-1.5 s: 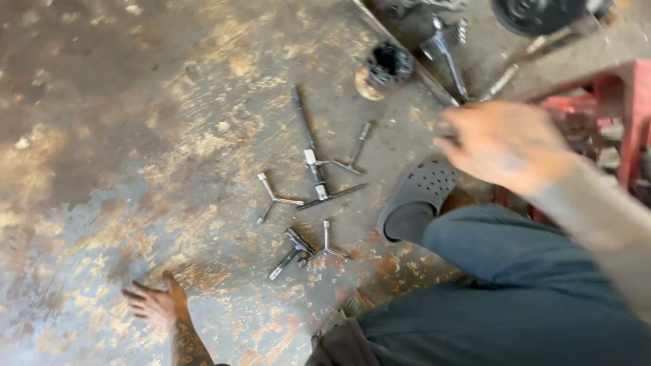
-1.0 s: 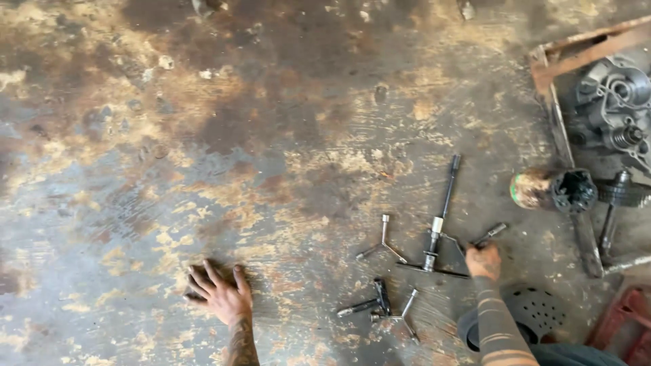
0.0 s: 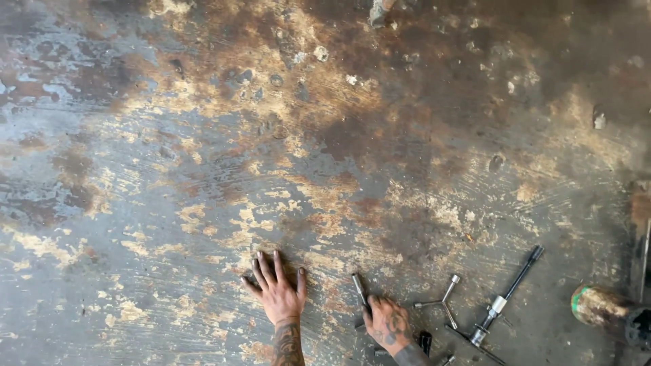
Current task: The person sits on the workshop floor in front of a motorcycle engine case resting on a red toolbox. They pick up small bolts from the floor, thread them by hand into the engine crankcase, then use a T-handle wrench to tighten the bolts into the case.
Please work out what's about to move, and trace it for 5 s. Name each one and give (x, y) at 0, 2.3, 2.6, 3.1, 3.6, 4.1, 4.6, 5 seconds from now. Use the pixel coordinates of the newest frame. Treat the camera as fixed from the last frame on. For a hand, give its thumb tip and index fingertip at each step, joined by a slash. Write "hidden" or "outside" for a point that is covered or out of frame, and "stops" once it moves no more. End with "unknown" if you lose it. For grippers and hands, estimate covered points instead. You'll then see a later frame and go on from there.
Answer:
left hand: (304, 270)/(275, 251) outside outside (544, 333)/(543, 310) outside outside outside outside
right hand: (368, 309)/(371, 302) outside outside outside outside outside outside outside

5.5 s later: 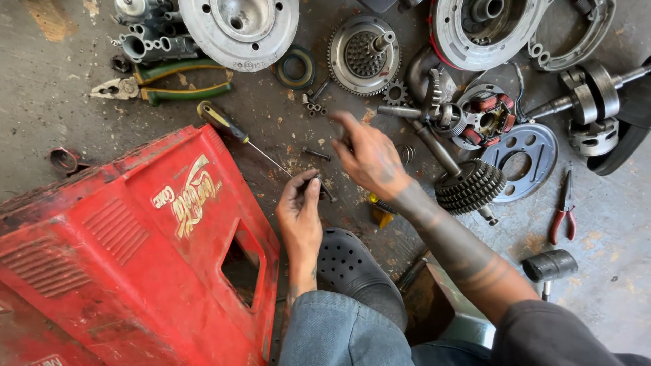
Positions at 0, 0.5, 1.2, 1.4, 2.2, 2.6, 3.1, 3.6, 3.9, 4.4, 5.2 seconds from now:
black rubber oil seal ring: (295, 68) (295, 68) (295, 68) (295, 68) (287, 79) (309, 138) (305, 143) stops
kickstart shaft with gear and spring: (432, 111) (432, 111) (432, 111) (432, 111) (432, 111) (432, 111) (431, 118) (472, 107) (468, 102) (456, 99) (456, 99)
long dark bolt: (323, 188) (314, 165) (315, 162) (316, 162) hidden hidden hidden hidden hidden hidden (305, 182)
short steel bolt: (319, 91) (325, 118) (335, 159) (336, 157) hidden hidden hidden hidden hidden hidden hidden
left hand: (317, 184)/(317, 176) (304, 163)/(302, 155) (298, 154)/(294, 146) (299, 157)/(293, 146) (312, 165)/(301, 149) (310, 161)/(296, 146) (319, 164)/(298, 146) (322, 166)/(302, 146) (323, 167)/(303, 146) (322, 167)/(302, 148) (323, 170)/(300, 151)
right hand: (331, 146)/(329, 127) (333, 113)/(319, 94) (340, 170)/(348, 154) (341, 168)/(345, 157) (295, 103)/(295, 83) (331, 152)/(331, 133) (440, 118)/(443, 114) (514, 104)/(521, 106) (469, 129)/(475, 126) (419, 125)/(423, 131) (403, 113)/(411, 113)

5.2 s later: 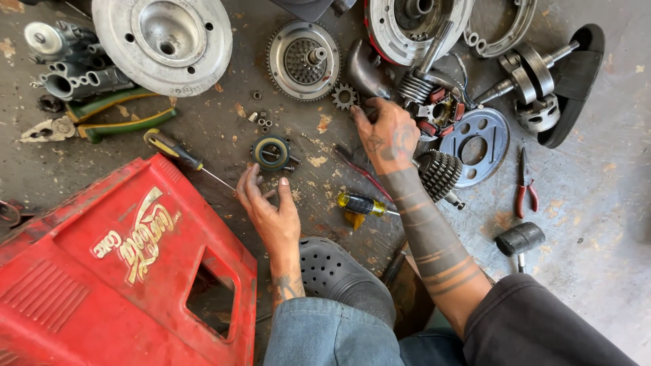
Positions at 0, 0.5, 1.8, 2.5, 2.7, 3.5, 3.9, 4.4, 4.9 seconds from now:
long dark bolt: (269, 194) (270, 197) hidden hidden outside outside outside outside outside
left hand: (285, 179)/(258, 164) (285, 193)/(268, 177) unknown
right hand: (357, 108)/(367, 107) (370, 128)/(377, 119) unknown

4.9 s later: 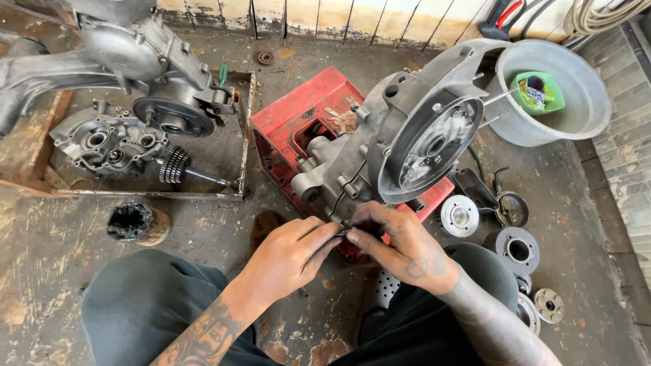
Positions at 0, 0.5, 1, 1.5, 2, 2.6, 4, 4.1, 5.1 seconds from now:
long dark bolt: (343, 234) (348, 247) (342, 254) (349, 241) (355, 233) (359, 241) (334, 237) (330, 236) (329, 232)
left hand: (336, 245)/(339, 228) (343, 245)/(352, 253) (338, 247)/(349, 261) (345, 246)/(352, 231) (341, 247)/(347, 227) (344, 247)/(348, 234) (317, 242)/(324, 231) (315, 240)/(323, 229) (312, 236)/(320, 227)
right hand: (356, 237)/(356, 234) (355, 251)/(355, 244) (371, 250)/(367, 255) (342, 264)/(332, 230) (356, 239)/(349, 230) (353, 248)/(346, 235) (436, 198)/(439, 182) (454, 174)/(459, 159) (421, 146)/(427, 132)

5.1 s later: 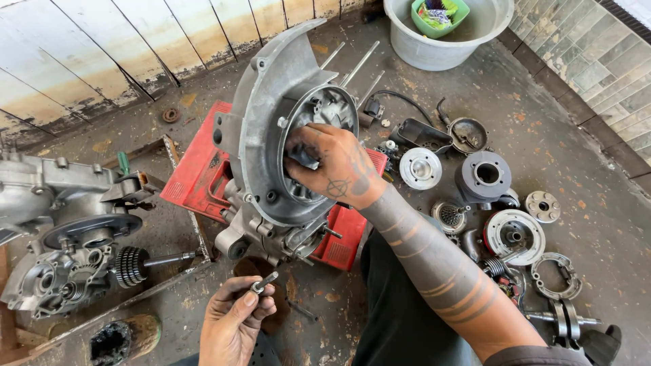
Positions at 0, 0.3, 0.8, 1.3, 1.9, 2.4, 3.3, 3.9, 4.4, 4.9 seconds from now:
long dark bolt: (265, 282) (266, 284) (267, 285) (268, 281) (306, 287) (306, 295) (298, 273) (296, 264) (286, 266) (293, 265)
small steel nut: hidden hidden hidden hidden hidden hidden (312, 262) (306, 254) (350, 163) (341, 161)
left hand: (248, 296)/(254, 281) (249, 297)/(255, 283) (251, 298)/(255, 283) (251, 295)/(256, 279) (288, 301)/(296, 280) (294, 307)/(300, 289) (280, 290)/(285, 277) (282, 283)/(285, 267) (270, 285)/(275, 270) (274, 284)/(280, 268)
right hand: (294, 166)/(292, 151) (295, 166)/(291, 150) (295, 166)/(289, 149) (345, 144)/(343, 135) (322, 306)/(302, 276) (306, 304)/(294, 292) (311, 283)/(298, 266) (314, 264)/(307, 250) (355, 170)/(353, 168) (345, 167)/(347, 165)

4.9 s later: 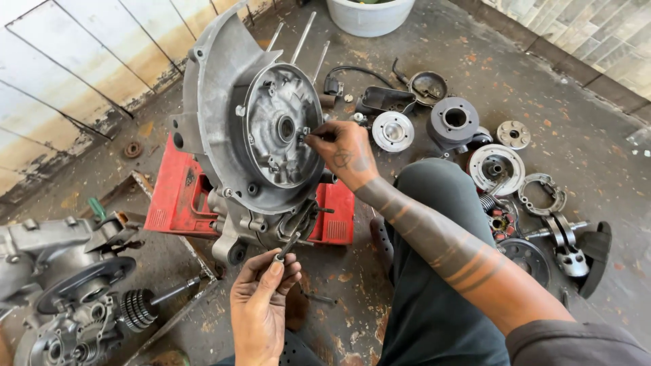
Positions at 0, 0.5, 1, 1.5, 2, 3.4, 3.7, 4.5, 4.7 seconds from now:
long dark bolt: (288, 246) (283, 255) (286, 255) (288, 258) (292, 259) (290, 262) (287, 255) (285, 261) (284, 263)
left hand: (275, 269)/(277, 253) (270, 280)/(272, 262) (271, 281)/(273, 263) (276, 282)/(275, 263) (285, 284)/(278, 265) (285, 285)/(282, 269) (279, 281)/(274, 266) (276, 286)/(272, 271) (276, 287)/(270, 273)
right hand: (311, 140)/(314, 137) (308, 141)/(311, 136) (309, 140)/(310, 138) (305, 143)/(309, 140) (304, 247)/(286, 231) (311, 254)/(297, 246) (313, 226)/(301, 218) (285, 171)/(289, 164) (287, 173)/(287, 163)

